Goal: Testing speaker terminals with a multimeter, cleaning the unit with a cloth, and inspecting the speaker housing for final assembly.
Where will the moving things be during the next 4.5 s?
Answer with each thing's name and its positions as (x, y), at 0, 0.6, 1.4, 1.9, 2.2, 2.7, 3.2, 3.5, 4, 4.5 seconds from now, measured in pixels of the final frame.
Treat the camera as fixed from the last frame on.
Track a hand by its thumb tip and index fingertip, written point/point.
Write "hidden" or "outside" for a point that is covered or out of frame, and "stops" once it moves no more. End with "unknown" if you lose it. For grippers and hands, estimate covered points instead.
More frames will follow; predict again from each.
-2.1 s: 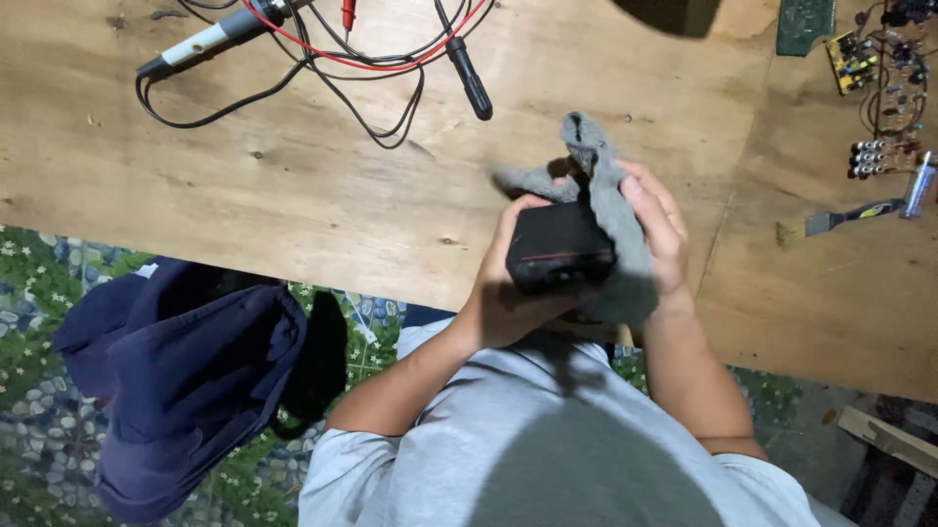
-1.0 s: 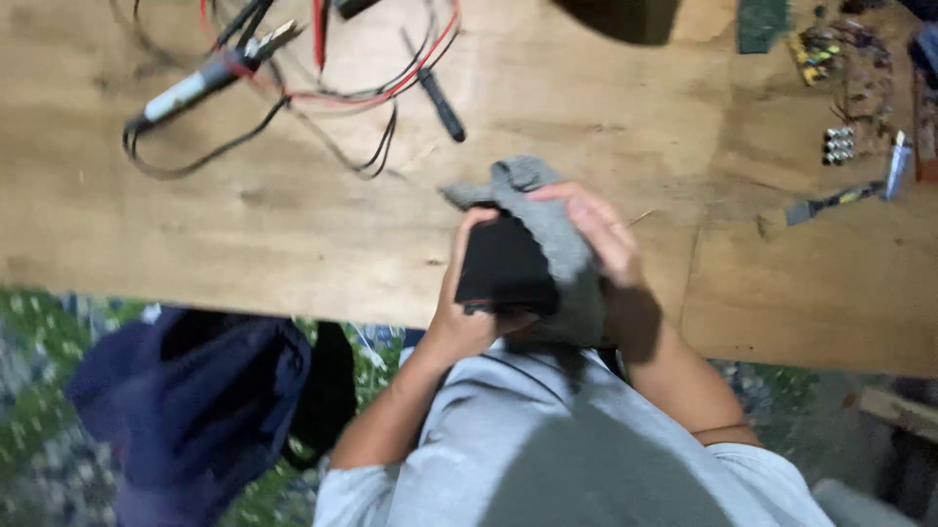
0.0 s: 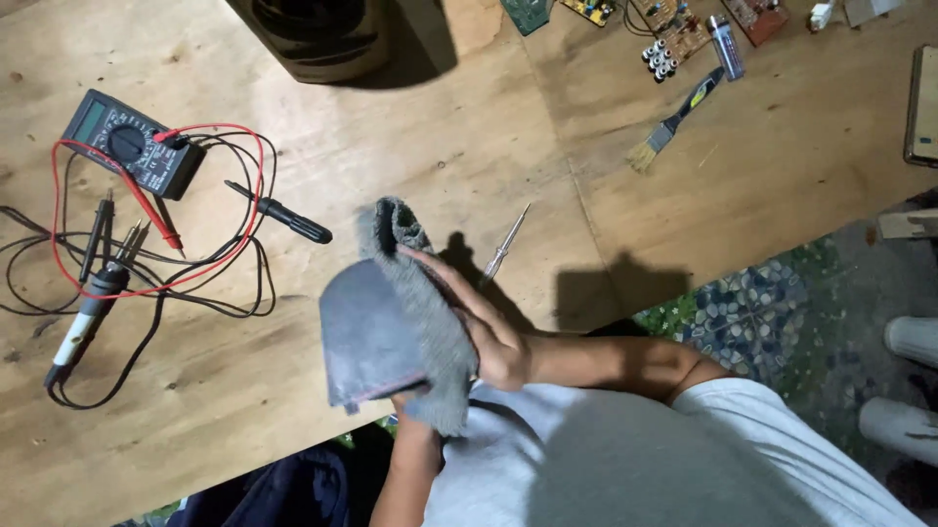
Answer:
small black speaker: (369, 334) (424, 352) (436, 350) (428, 340) (430, 329) (432, 311) (472, 292) (432, 281) (442, 273) (425, 292)
gray cloth: (428, 315) (452, 308) (451, 311) (429, 276) (387, 309) (441, 245) (473, 221) (465, 249) (472, 255) (503, 224)
left hand: (444, 316)/(397, 269) (475, 330)/(388, 278) (476, 351)/(395, 300) (439, 326)/(389, 292) (448, 328)/(386, 292) (469, 325)/(359, 279) (474, 316)/(410, 261) (463, 314)/(417, 264) (458, 321)/(371, 251) (440, 325)/(378, 266)
right hand: (459, 305)/(413, 256) (413, 277)/(396, 269) (438, 333)/(414, 301) (429, 309)/(437, 303) (416, 396)/(428, 379) (462, 286)/(454, 243) (512, 223)/(514, 231) (463, 321)/(455, 235) (458, 243)/(443, 224) (503, 162)/(517, 189)

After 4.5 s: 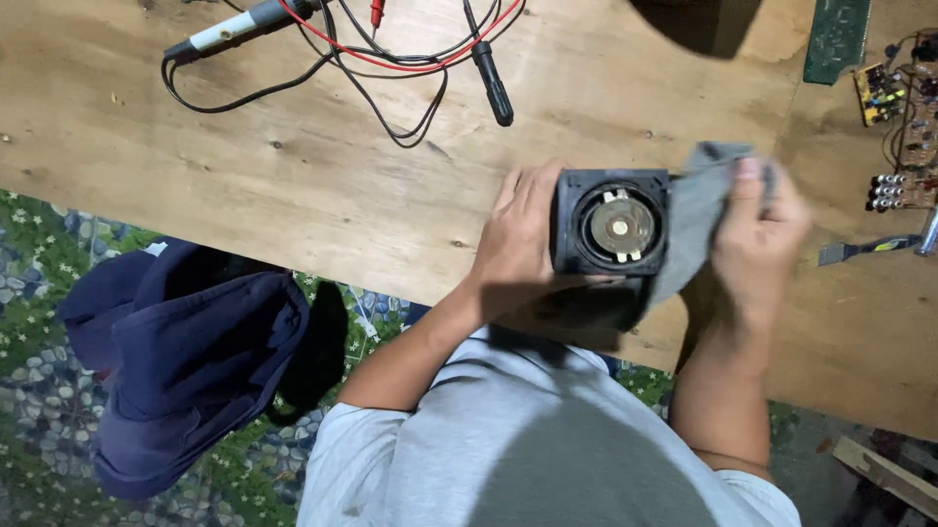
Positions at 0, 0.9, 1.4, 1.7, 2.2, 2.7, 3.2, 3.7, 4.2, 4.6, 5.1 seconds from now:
small black speaker: (611, 222) (570, 195) (569, 196) (568, 197) (565, 194) (565, 195) (570, 187) (569, 194) (742, 133) outside outside
gray cloth: (696, 217) (793, 204) stops
left hand: (611, 262)/(574, 168) (578, 238)/(509, 152) (578, 245)/(508, 153) (576, 251)/(512, 158) (580, 249)/(511, 155) (581, 248)/(509, 153) (582, 236)/(512, 151) (599, 241)/(522, 158) (597, 245)/(550, 155) (563, 240)/(545, 189) (563, 237)/(545, 189)
right hand: (744, 163)/(729, 197) (559, 227)/(601, 159) (559, 221)/(598, 165) (561, 214)/(603, 174) (550, 203)/(598, 173) (548, 214)/(594, 174) (561, 216)/(613, 122) (592, 191)/(597, 126) (785, 105)/(818, 61) outside outside

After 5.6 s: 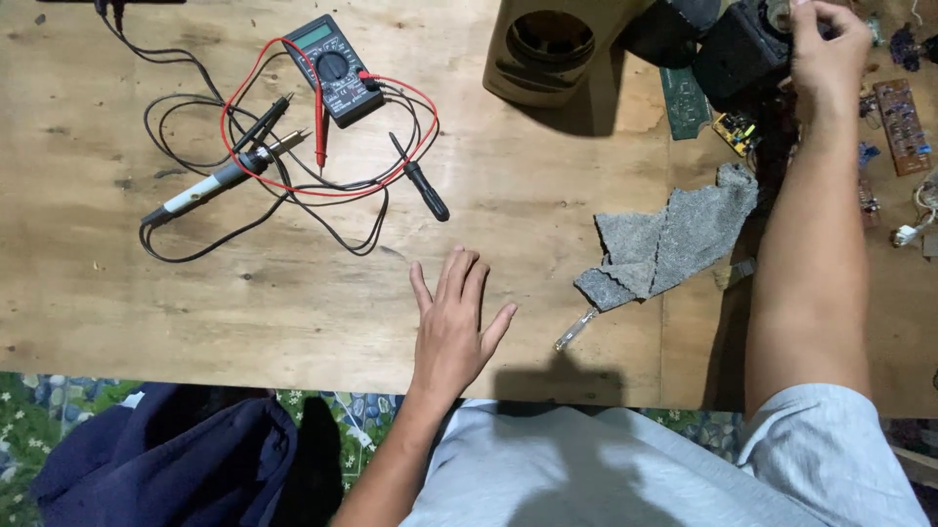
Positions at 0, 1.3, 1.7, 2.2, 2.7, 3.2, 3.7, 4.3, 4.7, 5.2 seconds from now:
small black speaker: (744, 53) (733, 85) stops
gray cloth: (670, 239) (670, 239) (670, 239) (670, 239) (670, 239) (670, 239) (707, 240) (660, 302) stops
large beige speaker: (554, 47) (568, 16) (588, 43) (580, 196) (530, 254) (522, 253) (528, 247) (523, 251) (526, 256) (532, 250)
clear-handled tester screwdriver: (576, 329) (576, 329) (576, 329) hidden hidden hidden hidden hidden (749, 228) (713, 87)
left hand: (512, 304)/(488, 268) (506, 309)/(482, 275) (492, 304)/(462, 269) (526, 336)/(481, 227) (531, 400)/(455, 232) (504, 277)/(432, 206) (493, 272)/(438, 216) (484, 271)/(434, 218) (495, 274)/(439, 222) (507, 271)/(449, 220)
right hand: outside/(797, 7) (605, 59)/(600, 28) (596, 94)/(601, 85) (625, 195)/(618, 178) (571, 242)/(573, 219) (622, 280)/(607, 240) (755, 246)/(752, 232) (606, 354)/(606, 337) (740, 255)/(745, 227) (676, 147)/(678, 117)

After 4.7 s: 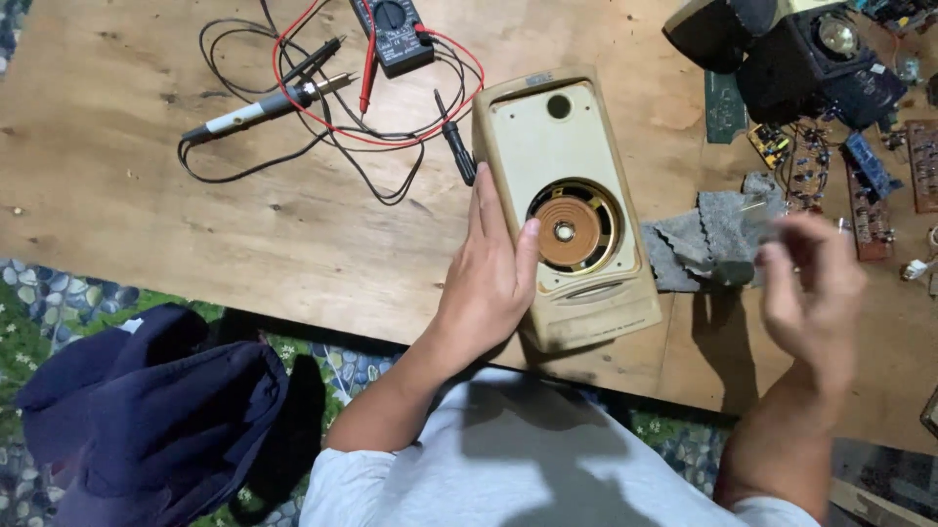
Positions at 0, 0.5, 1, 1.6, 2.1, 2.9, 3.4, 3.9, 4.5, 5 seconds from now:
clear-handled tester screwdriver: (777, 228) (783, 67) (618, 185) (688, 168) (599, 276) (670, 283) (671, 286) (794, 277) (720, 270) (709, 271)
left hand: (534, 224)/(484, 169) (544, 225)/(491, 172) (559, 210)/(496, 147) (528, 179)/(480, 123) (527, 172)/(488, 112) (513, 120)/(485, 90) (510, 118)/(492, 86) stops
right hand: (766, 251)/(774, 225) (738, 114)/(744, 87) (599, 202)/(659, 119) (673, 165)/(744, 132) (582, 350)/(582, 267) (634, 353)/(654, 255) (632, 334)/(650, 255) (824, 279)/(746, 247) (722, 235)/(762, 215) (709, 241)/(743, 230)

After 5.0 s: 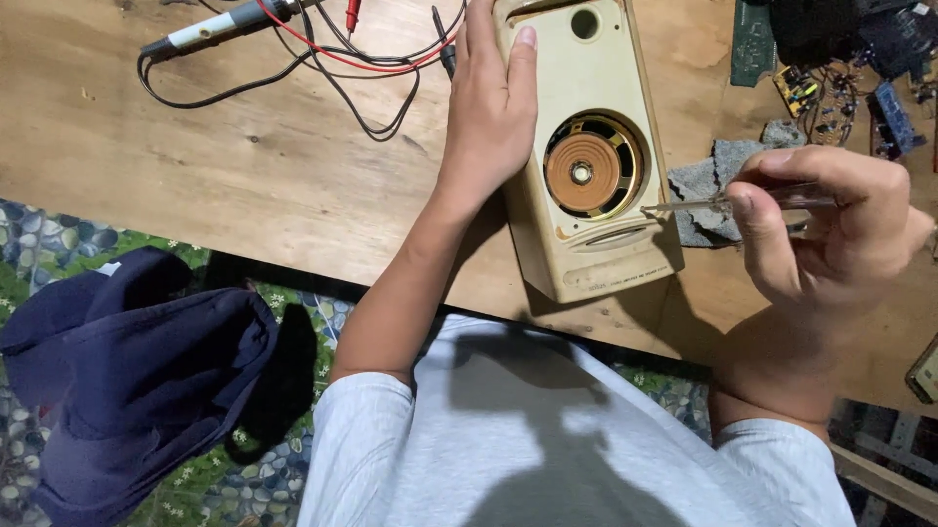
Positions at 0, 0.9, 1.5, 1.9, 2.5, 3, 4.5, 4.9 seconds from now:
clear-handled tester screwdriver: (755, 199) (739, 191) (737, 196) (740, 188) (730, 191) (706, 198) (736, 181) (721, 167)
right hand: (743, 175)/(785, 162) (692, 176)/(746, 173) (704, 198)/(751, 172) (706, 185)/(747, 163) (704, 206)/(740, 169) (691, 200)/(741, 189) (714, 180)/(737, 140) (682, 189)/(697, 115)

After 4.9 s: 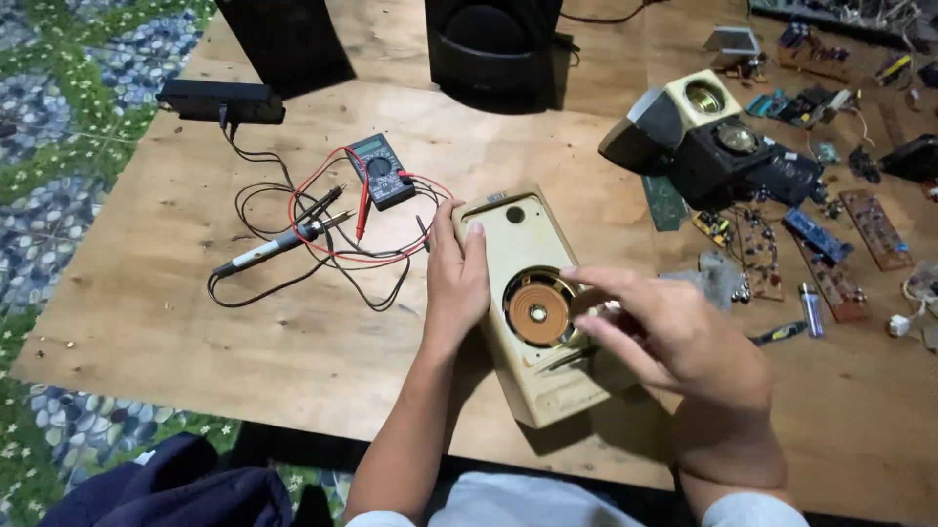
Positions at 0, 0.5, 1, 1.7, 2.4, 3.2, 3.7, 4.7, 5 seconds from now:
clear-handled tester screwdriver: (604, 310) (627, 312) (594, 333) (579, 334) (556, 348) (557, 339) (559, 345) (546, 348) (545, 347)
left hand: (472, 227)/(462, 203) (470, 229)/(458, 202) (471, 231)/(462, 207) (471, 233)/(462, 207) (508, 261)/(455, 208) (520, 264)/(454, 207) stops
right hand: (587, 329)/(573, 279) (607, 334)/(602, 273) (575, 354)/(573, 297) (557, 342)/(562, 293) (541, 356)/(535, 307) (529, 337)/(532, 300) (527, 365)/(521, 310) (530, 364)/(515, 313) (531, 356)/(516, 318)

